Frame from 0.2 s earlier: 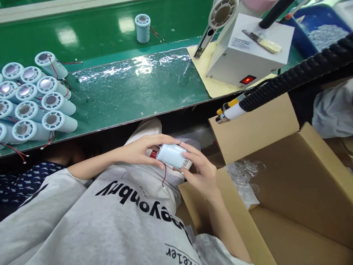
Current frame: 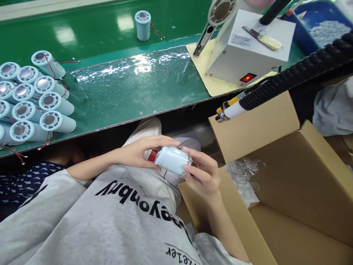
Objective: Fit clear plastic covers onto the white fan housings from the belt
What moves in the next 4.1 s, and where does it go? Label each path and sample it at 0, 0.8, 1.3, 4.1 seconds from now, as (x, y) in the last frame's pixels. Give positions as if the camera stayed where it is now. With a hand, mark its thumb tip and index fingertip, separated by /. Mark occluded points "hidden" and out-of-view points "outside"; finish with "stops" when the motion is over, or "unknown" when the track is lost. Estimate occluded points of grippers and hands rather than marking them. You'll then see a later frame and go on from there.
white fan housing with wires: (171, 159) (169, 154) (170, 156) (112, 26)
white fan housing with wires: (56, 104) (56, 104) (56, 104) (129, 133)
clear plastic cover: (183, 162) (182, 157) (183, 159) (190, 155)
left hand: (161, 173)/(184, 145) (160, 164)/(179, 143) (161, 169)/(179, 147) (139, 117)/(144, 124)
right hand: (184, 165)/(179, 169) (177, 171)/(182, 141) (178, 169)/(178, 145) (182, 156)/(176, 141)

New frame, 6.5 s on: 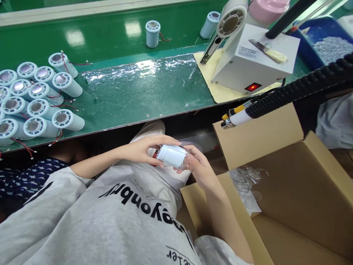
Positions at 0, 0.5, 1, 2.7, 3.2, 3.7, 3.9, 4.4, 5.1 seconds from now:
white fan housing with wires: (172, 155) (173, 157) (174, 155) (117, 35) stops
white fan housing with wires: (68, 120) (68, 120) (68, 120) (68, 120) (66, 125) (113, 128) (147, 133) (161, 146) (172, 148)
clear plastic cover: hidden hidden hidden hidden hidden (194, 165) (185, 152) (178, 148) (181, 151)
left hand: (164, 168)/(182, 146) (165, 171)/(185, 148) (170, 167)/(181, 142) (99, 63)/(92, 57) (70, 137)/(81, 124) (105, 112)/(126, 123) (145, 125)/(153, 133) (169, 144)/(169, 146) (171, 159)/(179, 138)
right hand: (185, 154)/(180, 151) (190, 145)/(172, 159) (176, 166)/(178, 154) unknown

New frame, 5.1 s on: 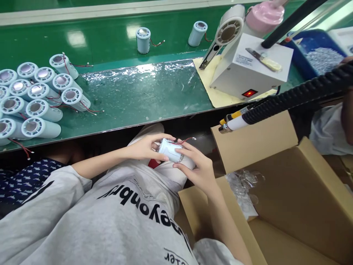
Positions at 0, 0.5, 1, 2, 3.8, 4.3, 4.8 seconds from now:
white fan housing with wires: (170, 151) (172, 156) (173, 158) (174, 159) hidden (166, 35) (166, 35)
white fan housing with wires: (76, 99) (76, 99) (76, 99) (76, 99) hidden (75, 104) (118, 121)
clear plastic cover: (179, 154) (183, 160) (183, 161) (184, 163) hidden hidden hidden
left hand: (170, 162)/(178, 141) (167, 170)/(183, 147) (167, 171)/(184, 148) (166, 173)/(186, 152) unknown
right hand: (173, 163)/(175, 151) (178, 166)/(181, 154) (183, 160)/(181, 151) (186, 146)/(172, 162) unknown

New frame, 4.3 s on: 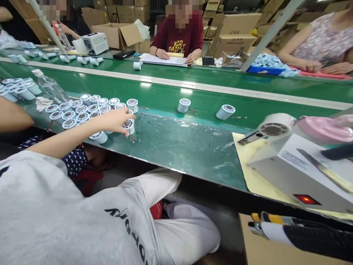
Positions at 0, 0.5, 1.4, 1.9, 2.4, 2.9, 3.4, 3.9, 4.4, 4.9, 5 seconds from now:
white fan housing with wires: (128, 127) (145, 154) (174, 200) (181, 210) (180, 214) (187, 214) (237, 227) (234, 222) (198, 237) (193, 236) (192, 235)
clear plastic cover: hidden outside (185, 215) (189, 220) (190, 226) (196, 228) (237, 238) (231, 231) (206, 253) (203, 250) (202, 249)
left hand: (129, 132)/(133, 121) (154, 144)/(155, 154) (181, 204)/(184, 201) (172, 223)/(195, 209) (169, 227)/(197, 211) (174, 225)/(202, 204) (231, 231)/(244, 218) (218, 225)/(234, 209) (181, 243)/(215, 235) (176, 241)/(209, 233) (176, 241)/(209, 233)

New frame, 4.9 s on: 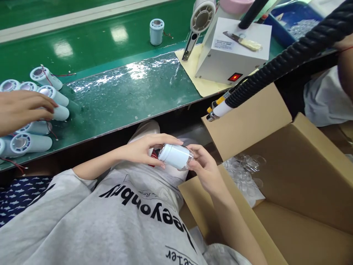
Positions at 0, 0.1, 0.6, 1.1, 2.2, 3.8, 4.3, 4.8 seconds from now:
white fan housing with wires: (175, 156) (174, 156) (174, 155) (201, 126) (181, 157) (124, 41) stops
white fan housing with wires: (57, 113) (57, 113) (57, 113) (57, 113) (57, 113) (28, 111) (27, 109) (151, 153)
clear plastic cover: (186, 159) (185, 159) (185, 160) (198, 136) (191, 161) hidden hidden hidden
left hand: (167, 170)/(185, 146) (167, 170)/(185, 146) (166, 170)/(184, 143) (201, 130)/(206, 120) (171, 174)/(188, 145) (67, 101)/(48, 113) (82, 120)/(77, 101) (160, 139)/(162, 144)
right hand: (187, 160)/(185, 150) (189, 156)/(184, 150) (192, 145)/(175, 155) (205, 123)/(190, 129) (183, 169)/(184, 150) unknown

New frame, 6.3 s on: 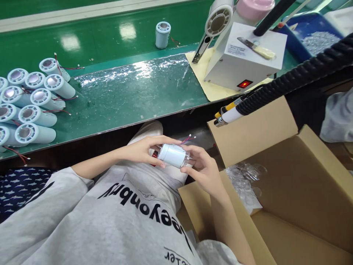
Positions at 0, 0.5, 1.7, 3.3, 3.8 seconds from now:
white fan housing with wires: (172, 155) (172, 155) (174, 155) (138, 37) (138, 37)
left hand: (166, 169)/(183, 145) (165, 169)/(182, 145) (169, 166)/(181, 143) (132, 30)/(113, 22) (70, 90)/(51, 92)
right hand: (179, 167)/(181, 150) (184, 158)/(180, 149) (177, 172)/(182, 147) unknown

